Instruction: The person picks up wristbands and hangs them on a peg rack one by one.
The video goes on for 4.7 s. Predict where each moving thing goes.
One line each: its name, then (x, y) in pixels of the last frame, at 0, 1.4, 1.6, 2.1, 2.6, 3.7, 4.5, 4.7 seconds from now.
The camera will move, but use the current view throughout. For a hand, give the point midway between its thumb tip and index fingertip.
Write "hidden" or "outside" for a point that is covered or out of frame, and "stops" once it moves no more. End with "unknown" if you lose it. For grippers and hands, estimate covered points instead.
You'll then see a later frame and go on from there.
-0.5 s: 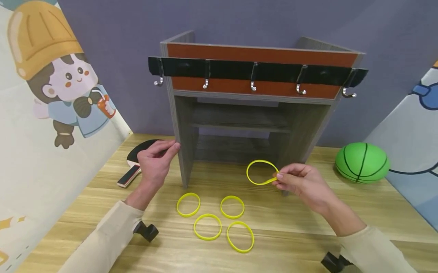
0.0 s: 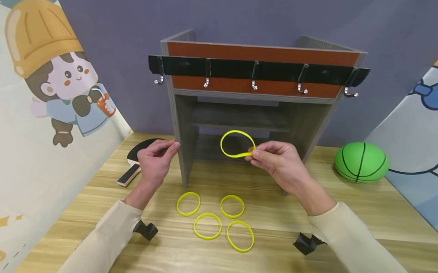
yellow wristband: (238, 144) (168, 100) (163, 96) (165, 96) (164, 101) (160, 103) stops
right hand: (257, 152) (191, 110) (186, 107) (185, 107) (181, 115) (214, 184) (248, 227) (251, 230)

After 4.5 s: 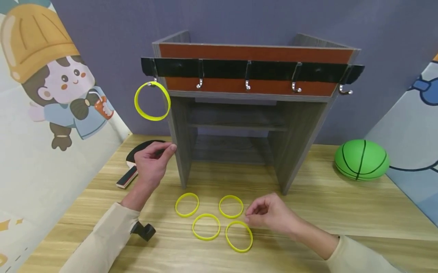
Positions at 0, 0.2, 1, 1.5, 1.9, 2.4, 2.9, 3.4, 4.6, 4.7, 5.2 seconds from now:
yellow wristband: (239, 236) (239, 236) (239, 236) (240, 236) (243, 239) (248, 243) (263, 228) (269, 191) (253, 137) (247, 132) (222, 114)
right hand: (248, 221) (251, 224) (249, 235) (249, 233) (253, 234) (261, 236) (279, 222) (289, 192) (271, 142) (267, 137) (242, 118)

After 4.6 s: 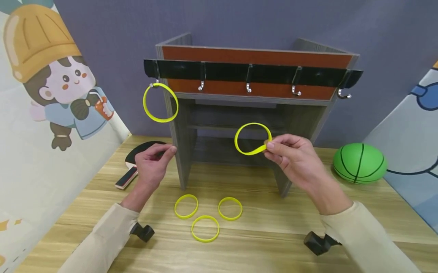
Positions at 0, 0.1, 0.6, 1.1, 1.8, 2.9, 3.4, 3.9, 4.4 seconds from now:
yellow wristband: (253, 139) (248, 134) (223, 116) (205, 101) (203, 101) (202, 105) stops
right hand: (271, 144) (267, 140) (243, 120) (227, 107) (221, 107) (221, 117) (234, 155) (244, 199) (244, 209)

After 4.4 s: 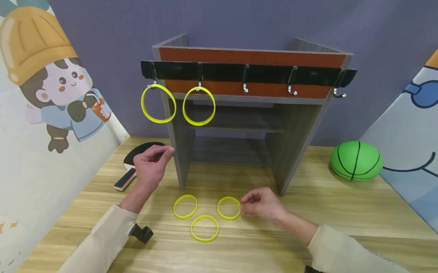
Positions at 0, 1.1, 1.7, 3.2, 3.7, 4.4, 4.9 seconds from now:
yellow wristband: (229, 208) (230, 208) (231, 210) (245, 175) (246, 156) (244, 129) (243, 109)
right hand: (243, 209) (241, 208) (245, 208) (262, 180) (263, 161) (261, 133) (261, 115)

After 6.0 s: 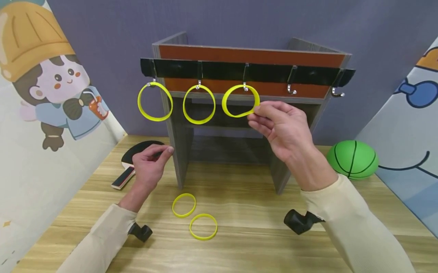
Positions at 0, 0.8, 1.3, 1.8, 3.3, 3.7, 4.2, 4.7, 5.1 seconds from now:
right hand: (258, 104) (254, 111) (252, 130) (239, 170) (219, 220) (216, 223) (214, 224) (218, 228) (220, 228)

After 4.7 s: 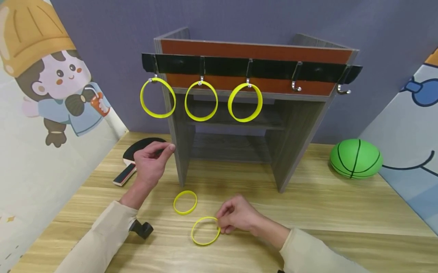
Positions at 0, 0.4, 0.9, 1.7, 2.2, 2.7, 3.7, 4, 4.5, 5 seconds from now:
yellow wristband: (206, 231) (207, 233) (221, 219) (245, 183) (258, 160) (283, 127) (293, 95) (292, 97) (290, 104) (289, 105)
right hand: (219, 226) (221, 226) (236, 215) (263, 186) (277, 167) (300, 137) (308, 106) (306, 109) (303, 115) (302, 124)

